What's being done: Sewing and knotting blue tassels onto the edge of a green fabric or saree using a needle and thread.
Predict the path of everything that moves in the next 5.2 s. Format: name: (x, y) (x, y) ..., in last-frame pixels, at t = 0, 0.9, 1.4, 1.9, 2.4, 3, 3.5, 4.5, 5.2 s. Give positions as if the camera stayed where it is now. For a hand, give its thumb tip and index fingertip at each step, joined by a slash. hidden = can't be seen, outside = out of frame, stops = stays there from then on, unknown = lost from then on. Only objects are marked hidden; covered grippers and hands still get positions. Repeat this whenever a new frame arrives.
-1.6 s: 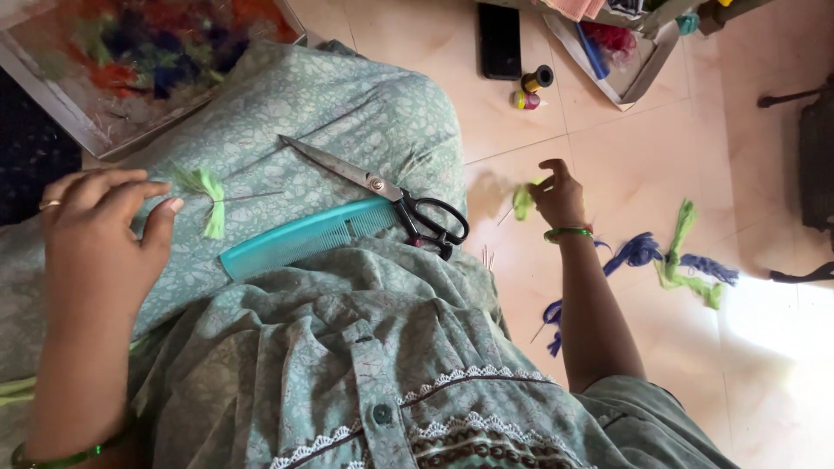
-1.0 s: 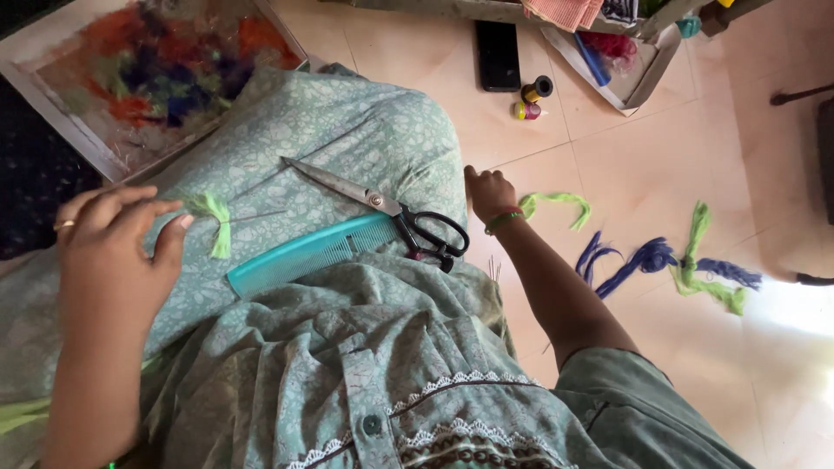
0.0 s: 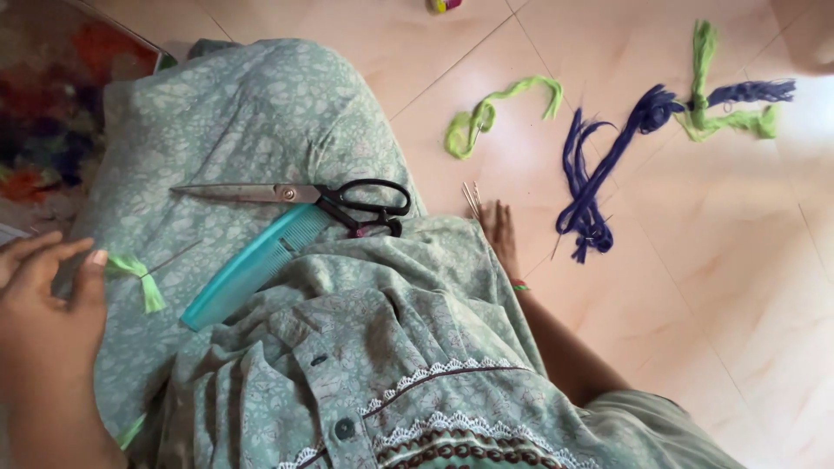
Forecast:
teal plastic comb: (254, 264) (254, 264) (254, 264) (254, 264) (267, 179) outside outside (411, 27) outside
long green thread bundle: (130, 431) (130, 431) (130, 431) outside outside outside (286, 110) (255, 159) outside
black-handled scissors: (300, 194) (300, 194) (300, 194) (279, 183) (274, 229) (263, 335) stops
sewing needle: hidden hidden hidden hidden hidden hidden (102, 130) (98, 219) hidden
left hand: (98, 266)/(84, 256) (80, 261)/(68, 260) outside (155, 385)/(157, 381) (11, 417)/(9, 411) (40, 126)/(69, 94) (154, 151)/(156, 112) (144, 235)/(166, 232) outside
right hand: (472, 233)/(476, 205) (523, 136)/(527, 121) (524, 81)/(527, 92) (315, 178)/(283, 159) (301, 227)/(294, 216) (410, 53)/(316, 79) outside/(437, 59) (437, 78)/(440, 66) outside

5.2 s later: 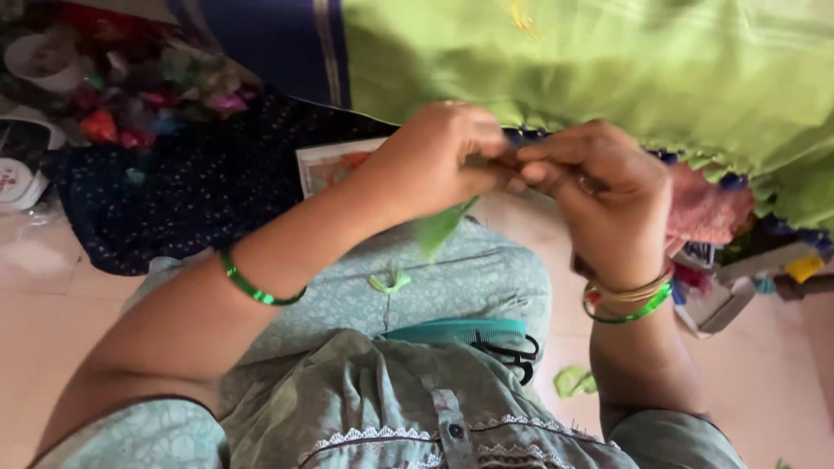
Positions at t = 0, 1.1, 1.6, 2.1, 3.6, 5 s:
long green thread bundle: (443, 224) (569, 125) (485, 198) (492, 196) (515, 229) hidden
green saree with blue border: (560, 65) (560, 65) (560, 65) (560, 65) (524, 44) (496, 61)
sewing needle: hidden hidden (560, 119) hidden (495, 190) (502, 162)
left hand: (515, 185)/(508, 166) (443, 236)/(436, 239) (551, 132)/(552, 115) (521, 154)/(517, 145) (485, 159)/(489, 165) (479, 174)/(489, 176)
right hand: (532, 165)/(538, 156) outside (575, 96)/(583, 83) (557, 116)/(564, 110) (515, 201)/(512, 198) (524, 217)/(516, 209)

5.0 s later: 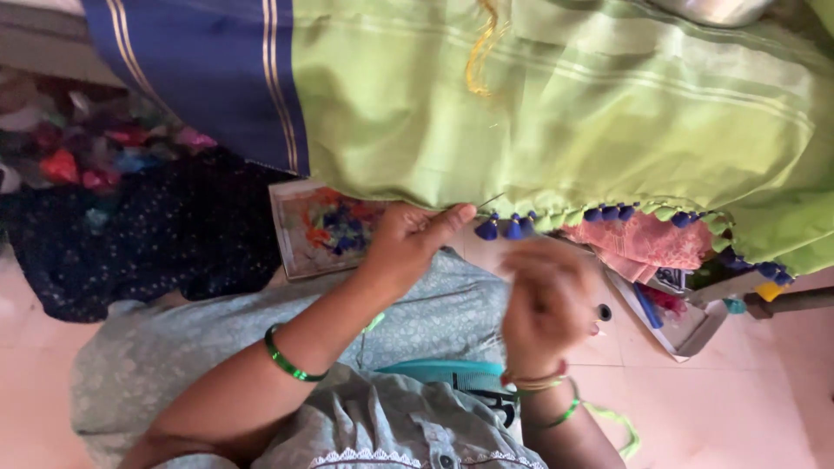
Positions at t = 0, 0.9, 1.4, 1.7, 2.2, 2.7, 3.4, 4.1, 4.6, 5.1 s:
teal plastic comb: (443, 373) (443, 373) (443, 373) (443, 373) (443, 373) (443, 373) (430, 358) (530, 221) (526, 246) (486, 315)
long green thread bundle: hidden (466, 217) (591, 120) (586, 198) (434, 254) (450, 214) (437, 207) (433, 252) (452, 221) (457, 219)
green saree with blue border: (482, 111) (478, 116) (484, 116) (485, 118) (499, 106) (483, 129) (521, 185) (501, 131) (505, 120) (496, 99)
left hand: (468, 213)/(478, 213) (469, 190)/(489, 198) (464, 184)/(477, 187) (473, 205)/(480, 204) (456, 210)/(467, 213) (437, 195)/(425, 182) (468, 168)/(470, 173) (470, 179)/(474, 187) (475, 179)/(474, 194) (472, 189)/(476, 200)
right hand: (512, 255)/(504, 247) (566, 150)/(566, 155) unknown

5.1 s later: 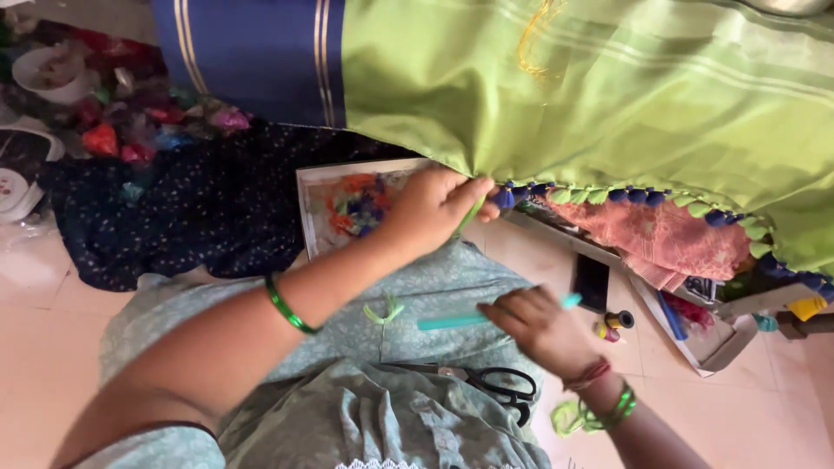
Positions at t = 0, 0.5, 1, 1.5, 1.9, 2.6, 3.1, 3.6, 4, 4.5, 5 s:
teal plastic comb: (495, 314) (458, 325) stops
long green thread bundle: (469, 215) (456, 230) (468, 221) (455, 231) (451, 227) (463, 208) (434, 255) (459, 218) (436, 245) (442, 216) (425, 244)
green saree with blue border: (521, 91) (512, 85) (502, 85) (505, 85) (506, 84) (484, 96) (485, 101) (488, 109) (484, 107) (491, 118) (497, 95)
thin gold thread strand: hidden hidden hidden hidden hidden (602, 213) (468, 238) (452, 252) (463, 257) (481, 226) (468, 198)
left hand: (486, 185)/(490, 196) (466, 221)/(467, 215) (473, 197)/(480, 206) (476, 207)/(479, 208) (475, 204)/(475, 205) (455, 184)/(466, 193) (459, 193)/(471, 202) (457, 196)/(470, 204) (449, 189)/(463, 198) (455, 194)/(459, 205) (461, 213)/(457, 218)
right hand: (510, 325)/(486, 310) (489, 184)/(473, 190) (487, 226)/(482, 227) outside (597, 23)/(584, 21) (729, 243)/(729, 247) (479, 243)/(479, 233) (460, 262)/(462, 273) (471, 274)/(471, 283) (502, 268)/(515, 245) (489, 192)/(487, 179)

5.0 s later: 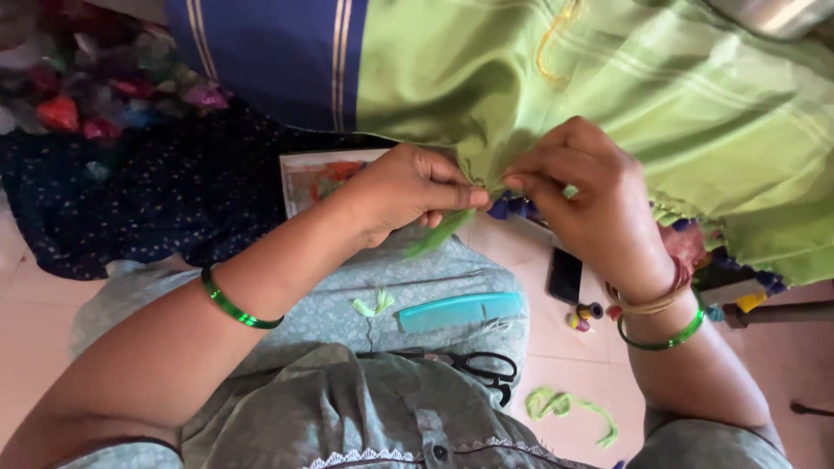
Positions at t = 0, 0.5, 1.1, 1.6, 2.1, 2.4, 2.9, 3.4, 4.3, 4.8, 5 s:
long green thread bundle: (443, 229) (469, 177) (443, 218) (473, 180) (441, 224) (435, 229) (450, 223) (465, 217) (456, 224) (454, 211) (461, 195)
green saree with blue border: (528, 85) (532, 62) (540, 78) (548, 70) (529, 85) (526, 98) (569, 72) (538, 90) (539, 93) (528, 93) (528, 93)
thin gold thread strand: (493, 186) (485, 187) (477, 187) (475, 189) (473, 191) (476, 191) (481, 192) (486, 192) (488, 192) (481, 186) (482, 183)
left hand: (482, 200)/(475, 205) (463, 182)/(464, 179) (466, 192)/(470, 190) (463, 187)/(461, 179) (470, 194)/(474, 193) (467, 190)/(470, 184) (468, 187)/(477, 171) (481, 198)/(477, 190) (470, 204)/(475, 188) (466, 203)/(462, 196) (469, 196)/(463, 184)
right hand: (518, 181)/(518, 168) (462, 153)/(449, 144) (492, 196)/(488, 171) (479, 156)/(465, 151) (489, 201)/(489, 179) (508, 212)/(498, 202) (495, 156)/(488, 149) (501, 192)/(497, 192) (515, 193)/(519, 188) (490, 194)/(486, 198) (486, 192)/(489, 198)

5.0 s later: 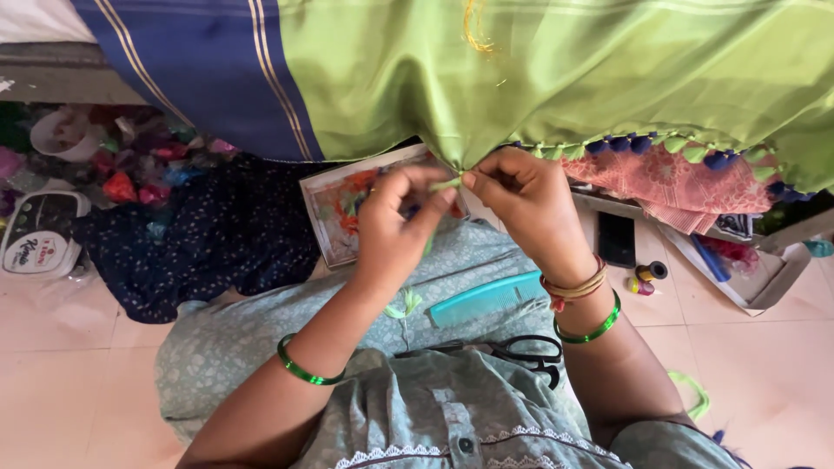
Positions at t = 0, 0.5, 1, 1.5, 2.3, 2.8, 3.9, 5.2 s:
long green thread bundle: (443, 190) (448, 207) (462, 181) (456, 193) (447, 212) (455, 196) (449, 222) (441, 216)
left hand: (449, 190)/(442, 180) (438, 183)/(434, 179) (467, 203)/(458, 202) (461, 204)/(458, 197) (443, 190)/(435, 185) (444, 223)/(448, 213) (431, 188)/(441, 168) (437, 188)/(430, 185)
right hand: (468, 181)/(474, 186) (468, 181)/(474, 182) (475, 186)/(482, 182) (485, 194)/(484, 186) (465, 189)/(449, 173) (477, 175)/(473, 171) (486, 188)/(488, 184) (487, 182)/(486, 179)

